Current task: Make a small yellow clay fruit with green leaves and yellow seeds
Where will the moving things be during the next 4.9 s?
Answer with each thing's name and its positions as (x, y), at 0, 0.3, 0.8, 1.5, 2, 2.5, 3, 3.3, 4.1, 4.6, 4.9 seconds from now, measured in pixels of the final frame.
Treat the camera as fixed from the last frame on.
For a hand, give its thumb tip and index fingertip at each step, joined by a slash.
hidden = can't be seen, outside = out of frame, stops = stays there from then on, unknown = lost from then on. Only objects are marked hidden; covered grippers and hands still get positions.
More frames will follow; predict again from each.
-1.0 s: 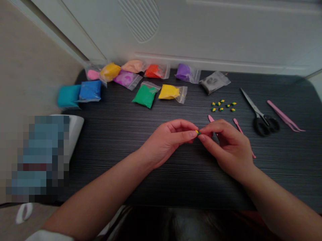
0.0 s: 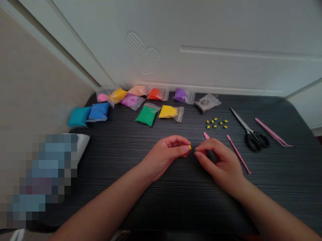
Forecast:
small yellow clay fruit: (190, 147) (188, 144) (184, 136) hidden hidden hidden hidden hidden hidden hidden hidden
left hand: (191, 149)/(190, 145) (188, 144)/(188, 140) (184, 140)/(184, 136) unknown
right hand: (198, 155)/(196, 153) (199, 151)/(197, 150) (201, 149)/(198, 147) unknown

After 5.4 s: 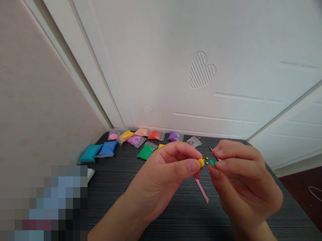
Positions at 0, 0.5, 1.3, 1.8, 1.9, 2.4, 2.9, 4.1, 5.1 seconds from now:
small yellow clay fruit: (201, 163) (203, 163) (201, 161) (200, 158) (201, 158) (203, 159) (201, 157) (167, 128) (171, 131)
green clay leaf piece: (212, 163) (208, 163) (208, 160) (206, 158) (207, 157) (207, 157) hidden hidden hidden
left hand: (201, 164)/(202, 161) (202, 165)/(203, 161) (197, 165)/(200, 158) (198, 162)/(199, 154) (199, 161)/(200, 153) (200, 162)/(200, 155) (199, 159)/(198, 152) (165, 129)/(167, 125) (170, 131)/(172, 128)
right hand: (212, 168)/(217, 165) (207, 170)/(211, 167) (209, 168)/(212, 165) (208, 168)/(210, 166) (207, 167)/(209, 164) (208, 167)/(211, 159) (208, 161)/(212, 146) (206, 171)/(202, 168) (208, 171)/(205, 171)

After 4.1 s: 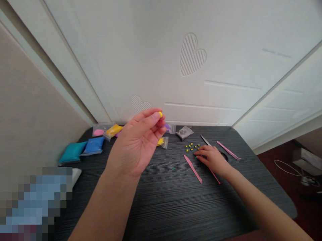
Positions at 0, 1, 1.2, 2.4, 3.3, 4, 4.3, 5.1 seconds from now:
small yellow clay fruit: (160, 114) (165, 117) (178, 126) (196, 139) (196, 139) (194, 137) (195, 137) (197, 137)
left hand: (158, 115)/(160, 111) (164, 118)/(166, 114) (177, 127)/(179, 122) (195, 139)/(195, 135) (196, 140)/(196, 136) (194, 138)/(194, 135) (195, 136)/(195, 134) (193, 140)/(196, 133)
right hand: (198, 156)/(194, 155) (200, 156)/(197, 156) (208, 154)/(206, 151) (204, 152)/(203, 144) (201, 150)/(201, 137) (199, 149)/(200, 136) (199, 150)/(201, 138) (199, 149)/(202, 138)

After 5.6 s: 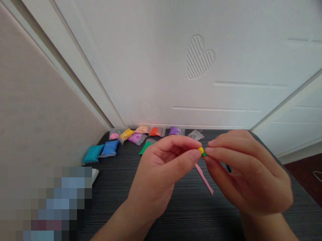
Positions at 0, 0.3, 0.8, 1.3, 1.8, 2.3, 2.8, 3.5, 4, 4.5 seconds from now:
small yellow clay fruit: (201, 151) (201, 151) (202, 151) (206, 156) (206, 155) (207, 154) (201, 150) (209, 155) (201, 149) (192, 145)
green clay leaf piece: (204, 154) (205, 153) (207, 151) (212, 156) (211, 154) (211, 153) (206, 150) (214, 155) (204, 148) (194, 142)
left hand: (199, 154)/(200, 146) (198, 154)/(201, 146) (200, 155)/(201, 148) (204, 160)/(208, 152) (205, 160)/(207, 152) (202, 159)/(206, 151) (201, 154)/(199, 147) (206, 158)/(210, 153) (201, 153)/(200, 145) (190, 147)/(192, 139)
right hand: (206, 163)/(208, 156) (207, 162)/(209, 156) (210, 156)/(212, 150) (213, 162)/(213, 153) (211, 159)/(211, 153) (211, 157)/(211, 154) (213, 156)/(212, 150) (213, 161)/(212, 153) (218, 160)/(216, 151) (276, 134)/(287, 121)

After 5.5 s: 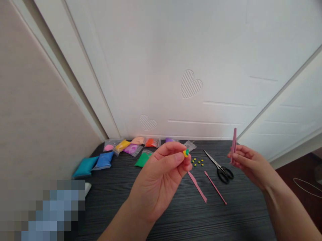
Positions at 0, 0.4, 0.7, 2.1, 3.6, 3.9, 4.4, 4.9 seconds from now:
small yellow clay fruit: (185, 154) (181, 152) (182, 149) (183, 148) (187, 151) (188, 153) stops
green clay leaf piece: (187, 151) (183, 149) (184, 147) (184, 145) (189, 148) (190, 150) stops
pink tweezers: (234, 146) (220, 149) (216, 150) (226, 160) (229, 155) (228, 159) (215, 160) (213, 162)
left hand: (183, 155)/(183, 148) (180, 152)/(180, 147) (180, 149)/(180, 145) (180, 148)/(180, 144) (185, 153)/(186, 149) (188, 154)/(187, 149) (191, 157)/(190, 152) (192, 156)/(189, 151)
right hand: (231, 155)/(229, 151) (216, 152)/(218, 148) (219, 150)/(213, 148) (215, 157)/(209, 149) (220, 156)/(213, 152) (226, 161)/(217, 155) (229, 162)/(226, 156) (217, 168)/(220, 160)

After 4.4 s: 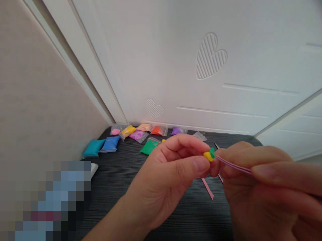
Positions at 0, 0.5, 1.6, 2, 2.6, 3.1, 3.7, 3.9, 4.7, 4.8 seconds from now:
small yellow clay fruit: (208, 156) (206, 154) (205, 154) (205, 154) (205, 154) (206, 156) (208, 157) (207, 156) (200, 147) (195, 146)
green clay leaf piece: (212, 153) (210, 149) (210, 149) (209, 150) (209, 150) (211, 151) (212, 153) (211, 152) (202, 142) (197, 142)
pink tweezers: hidden hidden hidden hidden (246, 175) (246, 174) (249, 173) hidden (290, 164) (321, 152)
left hand: (210, 160)/(209, 152) (212, 159)/(207, 149) (210, 156)/(206, 149) (210, 157)/(206, 150) (211, 158)/(206, 151) (210, 158)/(206, 151) (212, 162)/(210, 154) (208, 158)/(208, 152) (196, 145)/(197, 143) (190, 145)/(191, 142)

